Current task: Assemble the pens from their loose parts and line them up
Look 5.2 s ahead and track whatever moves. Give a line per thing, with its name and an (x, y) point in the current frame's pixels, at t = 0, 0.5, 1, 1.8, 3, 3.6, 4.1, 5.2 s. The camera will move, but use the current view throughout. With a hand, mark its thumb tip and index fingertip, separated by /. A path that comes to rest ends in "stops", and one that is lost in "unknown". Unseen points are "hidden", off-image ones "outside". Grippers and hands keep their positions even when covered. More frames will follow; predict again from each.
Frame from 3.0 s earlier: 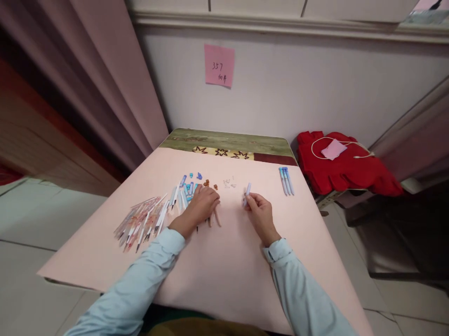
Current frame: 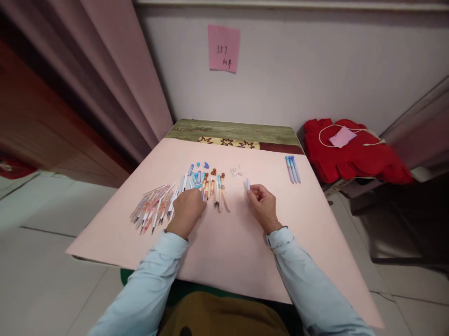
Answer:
pale blue lower pen barrel: (248, 186) (246, 187) (244, 190) (241, 191) (262, 183) (260, 191) (257, 197) (249, 193)
white pen refill: hidden hidden (207, 169) (230, 171) (260, 177) (256, 187) (250, 190) (247, 189)
left hand: (202, 205)/(201, 204) (206, 203)/(209, 202) (211, 181)/(209, 184) (234, 172)/(231, 175) (198, 171)/(199, 173) (173, 183)/(174, 184) (188, 194)/(189, 198) (191, 198)/(191, 204)
right hand: (249, 192)/(249, 190) (248, 193)/(247, 190) (247, 195)/(244, 194) (245, 197)/(243, 195) (267, 190)/(264, 187) (262, 192)/(265, 189) (269, 187)/(267, 189) (256, 192)/(258, 194)

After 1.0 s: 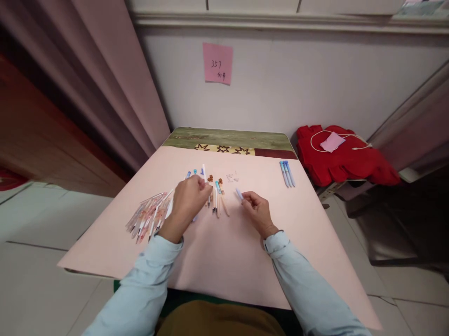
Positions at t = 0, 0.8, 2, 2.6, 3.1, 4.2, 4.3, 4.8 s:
pale blue lower pen barrel: (240, 195) (238, 196) (258, 189) (257, 196) (253, 202) (247, 199) (249, 203) (249, 203)
white pen refill: (203, 176) (226, 177) (255, 182) (252, 192) (247, 195) stops
left hand: (208, 188)/(206, 190) (230, 178)/(228, 182) (195, 178)/(196, 180) (170, 190)/(171, 191) (186, 201)/(186, 205) (189, 205)/(188, 211) (186, 204)/(185, 208) (173, 170)/(177, 165)
right hand: (244, 201)/(241, 199) (242, 202)/(239, 200) (263, 195)/(260, 192) (259, 197)/(261, 194) (265, 192)/(263, 194) (252, 197)/(255, 199) (260, 193)/(259, 196) (270, 190)/(269, 194)

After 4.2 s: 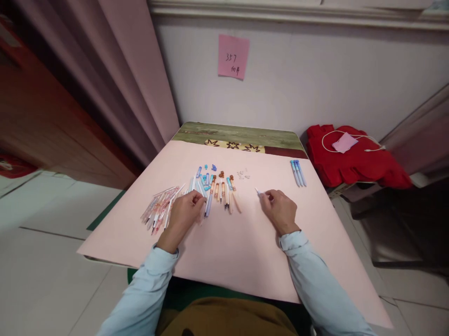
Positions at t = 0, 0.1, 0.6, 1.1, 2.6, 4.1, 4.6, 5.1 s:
left hand: (203, 198)/(203, 205) (201, 197)/(199, 202) (189, 164)/(192, 159) (196, 169)/(199, 166) (192, 161)/(197, 162) (196, 164)/(201, 164) (194, 164)/(198, 164) (203, 165)/(205, 164)
right hand: (265, 194)/(267, 196) (273, 190)/(272, 193) (285, 188)/(282, 191) (256, 187)/(254, 190) (235, 189)/(234, 193) (221, 201)/(226, 206) (272, 185)/(273, 189) (260, 195)/(262, 198)

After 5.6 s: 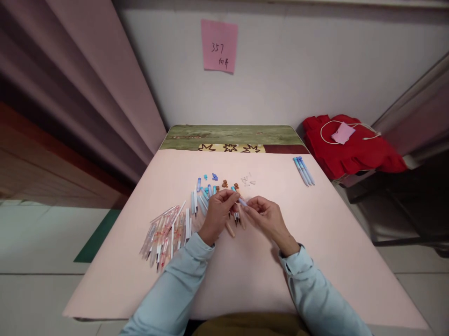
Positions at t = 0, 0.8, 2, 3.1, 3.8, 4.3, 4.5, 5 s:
pale blue lower pen barrel: (243, 203) (244, 202) (266, 194) (250, 213) (247, 214) (261, 196) (262, 198) (267, 199)
white pen refill: hidden hidden (258, 190) (244, 201) (240, 201) (257, 189) (257, 192) (261, 193)
left hand: (239, 194)/(240, 198) (239, 194)/(239, 200) (220, 184)/(227, 189) (240, 194)/(242, 193) (239, 193)/(239, 200) (210, 182)/(222, 187) (212, 182)/(223, 188) (208, 180)/(218, 186)
right hand: (245, 209)/(247, 210) (247, 205)/(246, 207) (269, 198)/(269, 199) (249, 213)/(242, 212) (246, 217)/(241, 213) (261, 202)/(260, 203) (267, 204)/(265, 206) (271, 204)/(269, 205)

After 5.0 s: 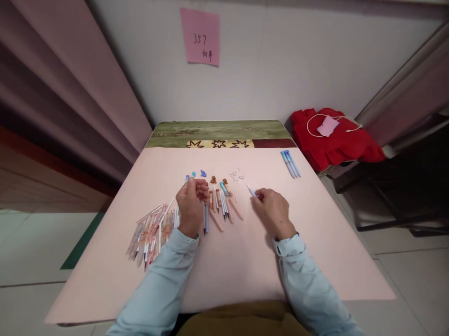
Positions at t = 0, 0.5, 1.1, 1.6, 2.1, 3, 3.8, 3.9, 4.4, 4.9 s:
pale blue lower pen barrel: (253, 193) (262, 196) (257, 189) stops
blue upper pen barrel with clip: hidden hidden (197, 187) (197, 187) (197, 187) (197, 187) (202, 183) (221, 190) (225, 201) (202, 207)
left hand: (192, 177)/(204, 183) (156, 189)/(171, 192) (151, 191)/(160, 195) (181, 212)/(179, 213) (179, 207)/(178, 209) (192, 193)/(193, 182) (204, 192)/(204, 176) (219, 200)/(219, 180) (225, 207)/(217, 191) (203, 206)/(200, 206)
right hand: (258, 198)/(257, 199) (268, 195)/(269, 201) (261, 197)/(263, 199) (270, 194)/(271, 197) (269, 195)/(270, 200) (276, 198)/(276, 205) (270, 198)/(268, 206) (253, 200)/(251, 206) (228, 211)/(230, 213) (236, 207)/(236, 210)

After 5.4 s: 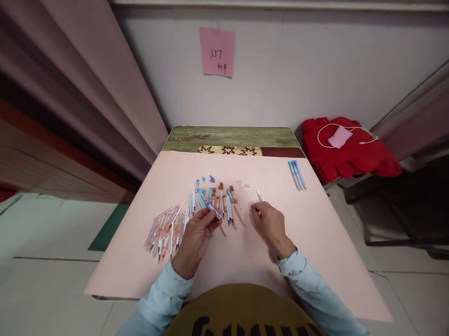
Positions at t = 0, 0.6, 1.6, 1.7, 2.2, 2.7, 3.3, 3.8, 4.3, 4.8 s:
blue upper pen barrel with clip: (215, 211) (218, 212) (224, 213) (223, 214) (215, 210) (214, 211) (222, 194) (222, 200) (223, 208) (222, 212)
small metal spring: hidden hidden hidden hidden hidden (246, 184) (233, 192) (225, 202) hidden hidden
left hand: (215, 212)/(213, 210) (224, 218)/(219, 213) (221, 213)/(219, 213) (222, 214)/(220, 213) (212, 212)/(213, 210) (212, 212)/(212, 209) (217, 195)/(216, 193) (220, 199)/(218, 199) (222, 206)/(221, 207) (220, 213)/(219, 212)
right hand: (253, 210)/(251, 209) (242, 209)/(241, 211) (234, 218)/(229, 216) (233, 218)/(229, 218) (259, 190)/(258, 192) (251, 184)/(249, 185) (237, 196)/(236, 195) (231, 205)/(226, 205) (230, 209)/(226, 209) (230, 215)/(229, 213)

